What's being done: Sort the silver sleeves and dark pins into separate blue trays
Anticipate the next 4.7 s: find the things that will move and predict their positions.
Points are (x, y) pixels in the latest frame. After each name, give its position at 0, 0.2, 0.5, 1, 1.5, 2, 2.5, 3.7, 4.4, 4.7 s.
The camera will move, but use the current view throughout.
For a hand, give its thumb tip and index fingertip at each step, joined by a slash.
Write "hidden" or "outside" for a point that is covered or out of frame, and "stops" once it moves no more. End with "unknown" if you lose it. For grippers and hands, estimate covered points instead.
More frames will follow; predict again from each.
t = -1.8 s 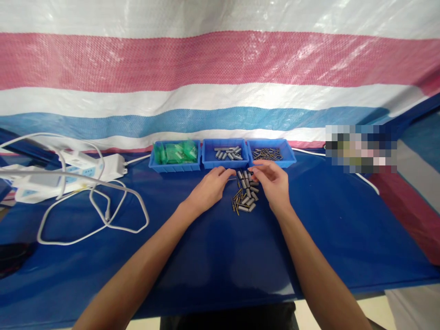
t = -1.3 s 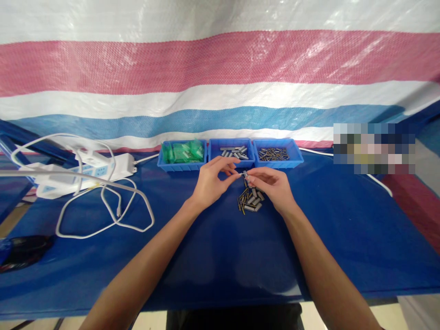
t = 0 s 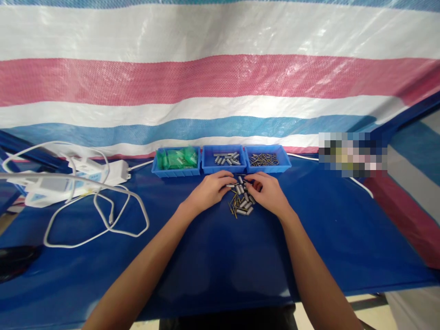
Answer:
left hand: (232, 187)/(238, 184) (232, 178)/(235, 170) (235, 181)/(230, 175) (230, 189)/(234, 191) (231, 179)/(230, 177) (234, 177)/(230, 177) (229, 192)/(231, 187) (234, 183)/(232, 179) (231, 189)/(233, 191) (227, 185)/(235, 181)
right hand: (247, 184)/(243, 180) (243, 184)/(239, 174) (233, 189)/(232, 182) (247, 174)/(247, 165) (242, 178)/(242, 171) (236, 186)/(236, 179) (240, 182)/(241, 165) (239, 181)/(239, 178) (251, 171)/(251, 164) (249, 172)/(249, 167)

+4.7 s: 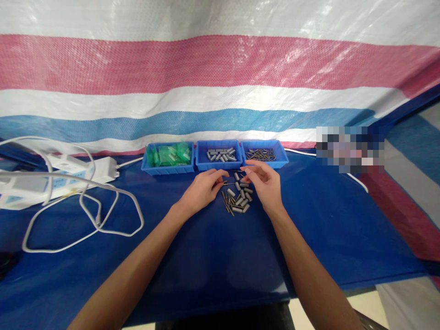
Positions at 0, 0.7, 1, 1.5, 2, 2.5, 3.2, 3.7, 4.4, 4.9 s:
dark pin: hidden hidden hidden hidden hidden hidden hidden hidden (221, 185) (229, 177)
left hand: (222, 183)/(230, 178) (231, 181)/(226, 172) (230, 177)/(226, 174) (229, 190)/(233, 191) (224, 184)/(227, 185) (219, 181)/(226, 182) (227, 182)/(227, 177) (224, 189)/(230, 191) (215, 187)/(227, 183) (226, 180)/(228, 164)
right hand: (245, 168)/(246, 163) (232, 183)/(232, 179) (234, 181)/(233, 178) (253, 166)/(255, 160) (249, 169)/(250, 163) (246, 170)/(246, 164) (237, 177)/(237, 173) (253, 168)/(256, 159) (250, 168)/(253, 163) (235, 180)/(234, 173)

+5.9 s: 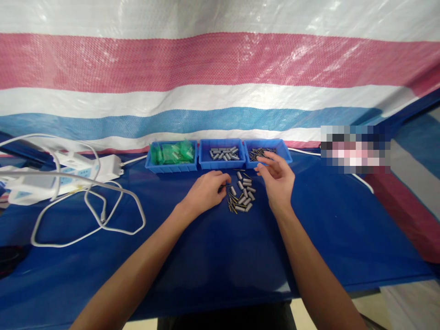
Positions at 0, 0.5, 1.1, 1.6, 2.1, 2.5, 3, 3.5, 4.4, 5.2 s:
silver sleeve: (233, 191) (233, 191) (233, 191) (232, 183) (232, 174) (227, 171) hidden hidden hidden hidden
silver sleeve: hidden hidden hidden hidden hidden hidden hidden (239, 183) (235, 174) hidden
left hand: (222, 188)/(230, 186) (230, 174)/(229, 168) (231, 176)/(231, 171) (230, 191)/(236, 193) (231, 173)/(231, 167) (231, 171)/(228, 169) (226, 172)/(230, 170) (229, 184)/(237, 180) (237, 177)/(231, 173) (233, 182)/(238, 179)
right hand: (259, 164)/(265, 153) (244, 172)/(246, 164) (240, 175)/(240, 173) (258, 164)/(260, 154) (239, 177)/(238, 172) (243, 174)/(241, 171) (243, 181)/(246, 178) (238, 187)/(237, 183) (236, 174)/(240, 175) (260, 177)/(256, 175)

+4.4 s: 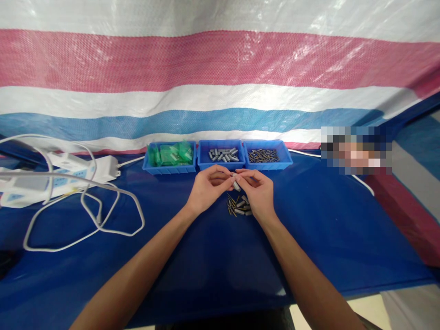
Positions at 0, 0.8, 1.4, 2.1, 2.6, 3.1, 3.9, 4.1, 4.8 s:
pile of silver sleeves and dark pins: (240, 206) (240, 206) (241, 202) (232, 185) stops
left hand: (237, 180)/(230, 176) (232, 184)/(237, 182) (237, 219)/(241, 189) (228, 183)/(228, 176) (227, 195)/(225, 187) (223, 182)/(227, 180) (221, 190)/(221, 192) (220, 186)/(219, 191) (230, 187)/(228, 184)
right hand: (236, 177)/(239, 177) (259, 180)/(255, 177) (247, 210)/(248, 193) (237, 180)/(235, 176) (256, 167)/(258, 161) (246, 174)/(245, 172) (261, 166)/(268, 152) (252, 170)/(252, 165) (235, 188)/(234, 183)

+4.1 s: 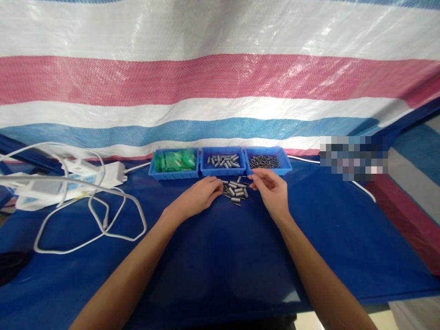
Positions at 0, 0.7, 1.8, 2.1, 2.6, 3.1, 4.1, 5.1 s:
left hand: (221, 192)/(221, 196) (231, 192)/(230, 189) (227, 190)/(226, 188) (228, 191)/(226, 190) (224, 197)/(225, 196) (224, 195)/(228, 194) (230, 191)/(229, 186) (223, 192)/(224, 195)
right hand: (253, 176)/(252, 172) (236, 194)/(235, 189) (240, 188)/(239, 181) (235, 194)/(234, 186) (249, 179)/(250, 172) (256, 176)/(257, 169) (235, 194)/(234, 187) (254, 177)/(255, 170)

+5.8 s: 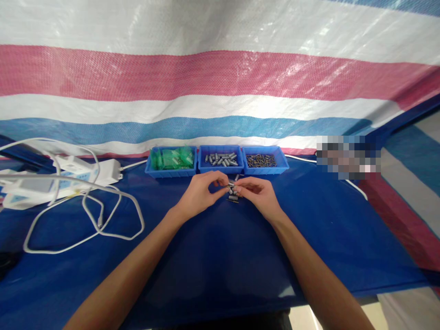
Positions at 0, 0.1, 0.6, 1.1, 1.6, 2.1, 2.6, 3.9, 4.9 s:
left hand: (229, 187)/(228, 185) (227, 186)/(229, 179) (221, 184)/(223, 184) (230, 177)/(225, 180) (231, 180)/(230, 186) (223, 188)/(229, 185) (220, 186)/(227, 181) (224, 190)/(235, 189) (215, 186)/(223, 185)
right hand: (235, 188)/(234, 185) (238, 185)/(238, 182) (255, 173)/(256, 165) (234, 190)/(234, 178) (234, 189)/(233, 184) (243, 180)/(241, 168) (240, 182)/(239, 173) (241, 184)/(241, 164) (243, 179)/(241, 174)

